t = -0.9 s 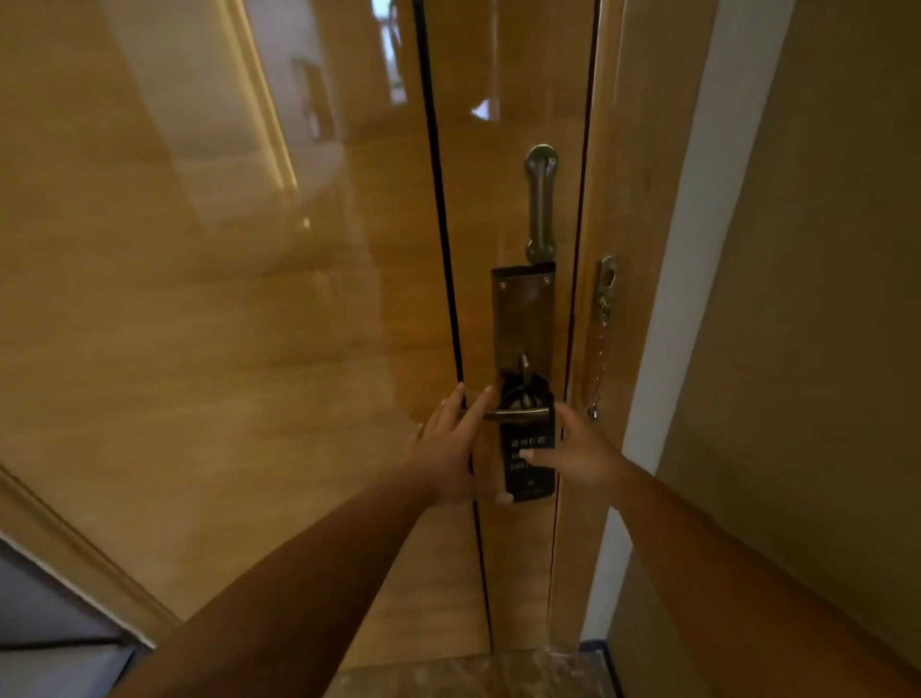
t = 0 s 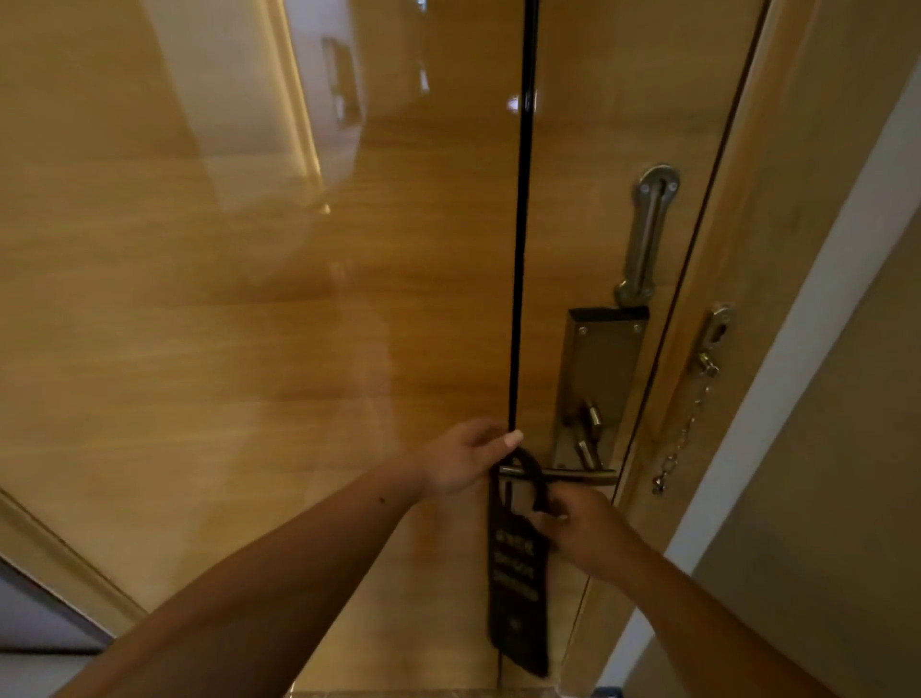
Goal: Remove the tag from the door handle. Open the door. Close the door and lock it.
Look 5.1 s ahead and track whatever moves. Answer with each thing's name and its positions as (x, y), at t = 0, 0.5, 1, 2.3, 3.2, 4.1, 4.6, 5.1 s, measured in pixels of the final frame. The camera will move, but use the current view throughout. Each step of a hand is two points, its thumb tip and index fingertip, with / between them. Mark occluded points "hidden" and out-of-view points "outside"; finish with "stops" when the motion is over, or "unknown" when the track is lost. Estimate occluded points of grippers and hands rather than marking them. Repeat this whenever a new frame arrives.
black door hanger tag: (518, 568) (652, 643) (773, 654) outside hidden hidden hidden hidden
glossy wooden door: (360, 345) (375, 361) (407, 365) outside hidden hidden hidden outside
left hand: (520, 433)/(516, 436) (608, 444)/(578, 477) (598, 455)/(593, 498) outside unknown
right hand: (528, 512)/(521, 507) (707, 649)/(677, 647) (705, 541)/(672, 559) outside unknown

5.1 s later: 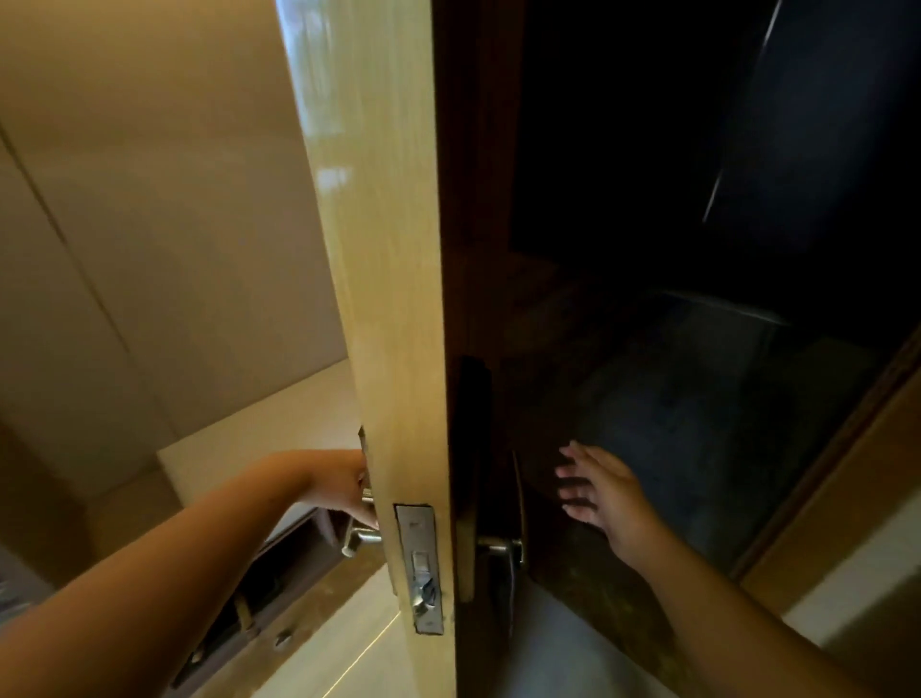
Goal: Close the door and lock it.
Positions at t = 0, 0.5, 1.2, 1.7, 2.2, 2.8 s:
glossy wooden door: (424, 360) (595, 348) (710, 300) (745, 272) stops
left hand: (380, 536)/(385, 501) (566, 533)/(560, 481) (766, 490)/(740, 470) (828, 444)/(830, 441) (847, 408)/(838, 415) (847, 405)/(834, 409)
right hand: (570, 447)/(558, 451) (683, 468)/(665, 473) outside outside (907, 411)/(904, 408) (873, 419)/(903, 418)

